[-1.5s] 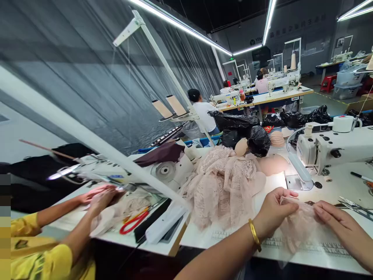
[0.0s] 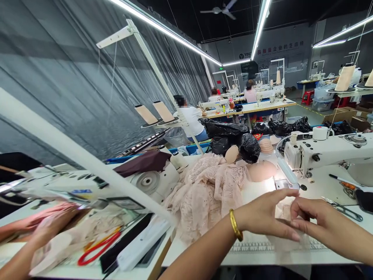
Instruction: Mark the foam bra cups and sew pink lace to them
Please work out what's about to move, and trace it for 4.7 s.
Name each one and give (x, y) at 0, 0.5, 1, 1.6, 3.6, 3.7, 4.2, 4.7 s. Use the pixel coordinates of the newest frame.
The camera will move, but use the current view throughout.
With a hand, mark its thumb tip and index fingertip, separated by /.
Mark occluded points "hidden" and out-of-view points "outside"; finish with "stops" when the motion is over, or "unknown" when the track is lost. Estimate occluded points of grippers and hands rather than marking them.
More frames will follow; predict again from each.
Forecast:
beige foam bra cup: (286, 226) (279, 194) (286, 196) (289, 195) (280, 181) (287, 196) (287, 218) (290, 222)
pink lace piece: (288, 226) (280, 200) (285, 194) (287, 192) (280, 182) (287, 197) (281, 214) (283, 215)
left hand: (298, 240)/(299, 196) (275, 200)/(266, 200) (278, 204)/(277, 206) (283, 201)/(284, 202) (279, 188)/(285, 187) (281, 207)/(288, 203) (262, 200)/(268, 201) (274, 203)/(280, 205)
right hand: (291, 219)/(298, 228) (296, 196)/(287, 201) (296, 197)/(288, 203) (305, 199)/(297, 205) (296, 194)/(292, 198) (289, 193)/(284, 190) (304, 234)/(305, 217) (305, 223)/(305, 204)

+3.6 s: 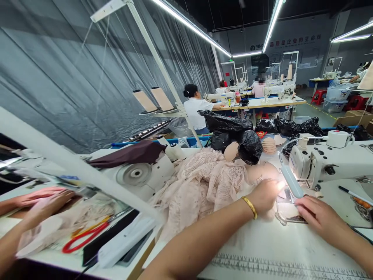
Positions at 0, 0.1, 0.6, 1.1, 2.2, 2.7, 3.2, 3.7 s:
beige foam bra cup: (282, 189) (289, 209) (288, 236) (292, 242) (297, 247) (293, 212) (293, 211) (294, 207)
pink lace piece: (282, 191) (289, 210) (282, 229) (284, 232) (297, 247) (296, 229) (296, 229) (298, 224)
left hand: (280, 196)/(286, 196) (281, 220)/(289, 216) (260, 209)/(266, 211) (273, 218)/(280, 219) outside/(303, 264) (287, 231)/(285, 230) (287, 231)/(285, 228) (284, 215)/(282, 216)
right hand: (299, 205)/(294, 209) (291, 205)/(286, 199) (306, 259)/(307, 235) (308, 246)/(308, 219) unknown

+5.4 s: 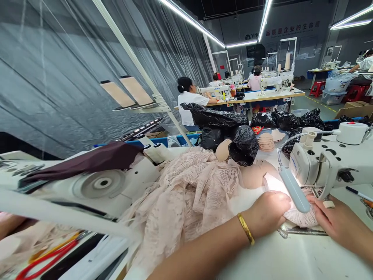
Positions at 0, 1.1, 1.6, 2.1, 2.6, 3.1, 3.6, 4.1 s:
beige foam bra cup: (288, 198) (289, 198) (289, 199) (289, 200) (292, 212) (296, 213) (293, 206) (293, 205)
right hand: (315, 207)/(306, 206) (317, 208)/(317, 217) (317, 203)/(308, 191) (317, 207)/(309, 201) (315, 211)/(304, 214) (317, 210)/(295, 199) (316, 208)/(292, 199) (316, 206)/(310, 208)

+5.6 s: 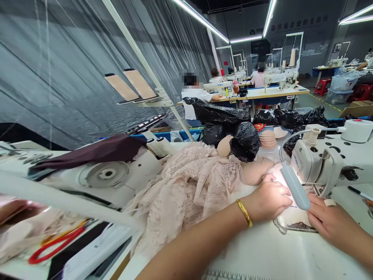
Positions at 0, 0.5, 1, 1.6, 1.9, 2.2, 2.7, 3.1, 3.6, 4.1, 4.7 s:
beige foam bra cup: hidden (254, 175) (254, 175) (254, 175) (254, 175) (257, 174) (264, 237) (270, 267) (286, 206) stops
pink lace piece: hidden hidden (274, 257) (277, 273) (273, 264) (270, 249) (289, 256) (286, 265) (280, 195) (282, 200) (283, 202)
left hand: (287, 205)/(285, 206) (275, 232)/(275, 227) outside (256, 232)/(260, 236) (260, 219)/(260, 217) (253, 182)/(256, 167) (254, 216)/(253, 217) (277, 247)/(275, 224) (284, 222)/(280, 226) (281, 214)/(279, 219) (289, 219)/(281, 218)

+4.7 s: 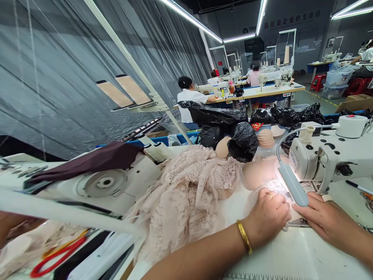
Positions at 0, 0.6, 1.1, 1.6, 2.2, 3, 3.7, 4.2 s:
beige foam bra cup: (288, 204) (286, 189) (283, 184) (288, 205) (277, 274) (293, 257) (303, 247) (300, 220)
pink lace piece: (283, 199) (286, 189) (285, 186) (288, 203) (272, 242) (284, 237) (309, 261) (313, 239)
left hand: (290, 215)/(282, 215) (289, 205)/(287, 202) (286, 197)/(287, 194) (280, 199)/(283, 200) (279, 255)/(281, 226) (276, 234)/(277, 214) (297, 270)/outside (290, 247)/(302, 246)
right hand: (306, 213)/(294, 215) (305, 209)/(297, 213) (306, 208)/(299, 214) (300, 208)/(297, 210) (294, 263)/(283, 232) (308, 244)/(308, 207) (311, 229)/(299, 235) (313, 209)/(295, 210)

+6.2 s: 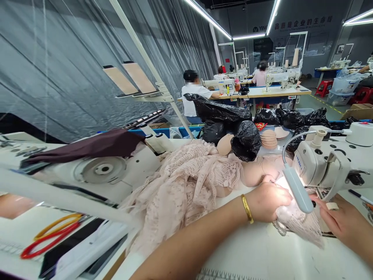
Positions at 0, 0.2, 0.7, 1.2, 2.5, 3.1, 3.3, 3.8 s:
beige foam bra cup: (290, 201) (290, 201) (288, 202) (291, 212) (289, 201) stops
pink lace piece: (302, 219) (302, 219) (291, 207) (297, 216) (301, 215) stops
left hand: (281, 210)/(286, 211) (281, 211)/(288, 210) (290, 219)/(284, 204) (280, 224)/(287, 217) (281, 207)/(289, 210) (282, 210)/(290, 210) (283, 210)/(291, 210) (281, 209)/(289, 206)

